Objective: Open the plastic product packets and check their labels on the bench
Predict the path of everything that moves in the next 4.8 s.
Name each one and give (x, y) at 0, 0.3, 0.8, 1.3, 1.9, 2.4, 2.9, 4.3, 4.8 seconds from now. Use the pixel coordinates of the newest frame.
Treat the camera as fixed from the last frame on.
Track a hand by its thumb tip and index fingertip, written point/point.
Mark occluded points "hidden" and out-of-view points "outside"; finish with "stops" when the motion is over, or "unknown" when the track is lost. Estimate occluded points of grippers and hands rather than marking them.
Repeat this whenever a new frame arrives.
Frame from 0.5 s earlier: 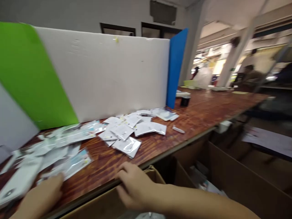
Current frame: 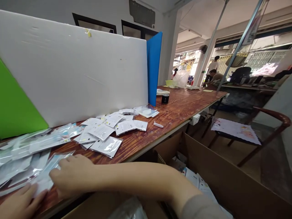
clear packet with printed card: (49, 173) (58, 181) (80, 156) (78, 168) (77, 176) (86, 161) (94, 158) (62, 180) (73, 180)
right hand: (52, 189)/(56, 176) (67, 195)/(65, 176) (81, 144)/(76, 148) (69, 159)/(68, 143) (66, 165)/(65, 159) (74, 156)/(69, 150) (75, 155)/(70, 158) (81, 175)/(80, 181) (85, 160)/(83, 159)

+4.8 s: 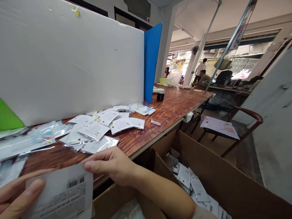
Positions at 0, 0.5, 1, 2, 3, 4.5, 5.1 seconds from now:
clear packet with printed card: (62, 196) outside outside outside hidden hidden hidden
clear packet with red-dot card: hidden hidden hidden hidden hidden (36, 210) outside
right hand: (80, 172)/(76, 170) (93, 176)/(83, 168) (98, 183)/(85, 189) (84, 178)/(96, 170) (80, 177)/(76, 173) (55, 192)/(57, 152) (42, 210)/(33, 187)

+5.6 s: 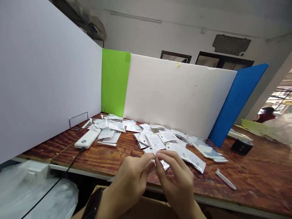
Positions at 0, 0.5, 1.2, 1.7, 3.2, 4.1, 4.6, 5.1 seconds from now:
clear packet with red-dot card: (153, 170) (150, 169) (131, 165) (137, 165) (146, 185) (139, 179) hidden hidden
left hand: (152, 162)/(159, 163) (143, 163)/(154, 158) (134, 139)/(134, 144) (138, 140)/(137, 144) (145, 165)/(144, 163) (131, 149)/(134, 144) (158, 192)/(164, 186) (127, 148)/(130, 140)
right hand: (160, 160)/(156, 157) (157, 158)/(150, 158) (184, 161)/(184, 163) (151, 169)/(151, 173) (160, 167)/(160, 164) (152, 162)/(151, 161) (126, 156)/(122, 153) (121, 125)/(121, 120)

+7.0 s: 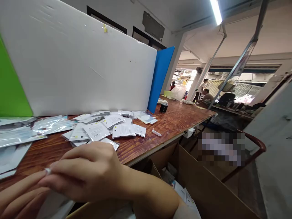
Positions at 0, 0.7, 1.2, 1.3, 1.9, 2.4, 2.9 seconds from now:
clear packet with red-dot card: (56, 206) (38, 215) outside outside outside outside outside
right hand: (36, 175)/(45, 171) (124, 123)/(117, 127) outside (50, 193)/(64, 206) (69, 168)/(55, 168) (89, 175)/(65, 189) (70, 179)/(63, 177)

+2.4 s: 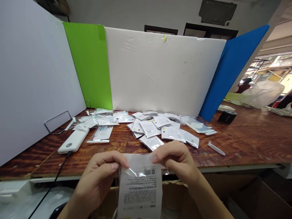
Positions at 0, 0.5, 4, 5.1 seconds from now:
clear packet with red-dot card: (140, 187) (140, 183) (145, 120) (145, 120)
clear packet with black-dot card: (102, 133) (102, 133) (128, 162) (132, 172)
left hand: (122, 162)/(127, 168) (129, 159)/(127, 155) (131, 144)/(125, 140) unknown
right hand: (162, 160)/(154, 163) (154, 157)/(150, 154) (133, 160)/(130, 145) (145, 152)/(140, 155)

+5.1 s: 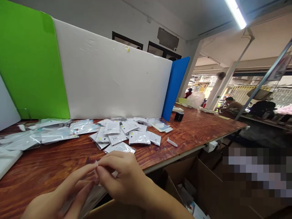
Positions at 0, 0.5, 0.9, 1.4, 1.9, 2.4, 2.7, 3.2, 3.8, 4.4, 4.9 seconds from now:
clear packet with black-dot card: (91, 196) (80, 194) (72, 193) (86, 203) (83, 212) (77, 215) outside outside outside (86, 197) outside
right hand: (98, 168)/(92, 173) (136, 135)/(132, 139) outside (101, 166)/(95, 170) (105, 166)/(98, 163) (106, 174)/(102, 169) (112, 176)/(104, 177) (113, 180)/(104, 184) (112, 176)/(105, 168) (105, 166)/(111, 163) (94, 189)/(95, 190)

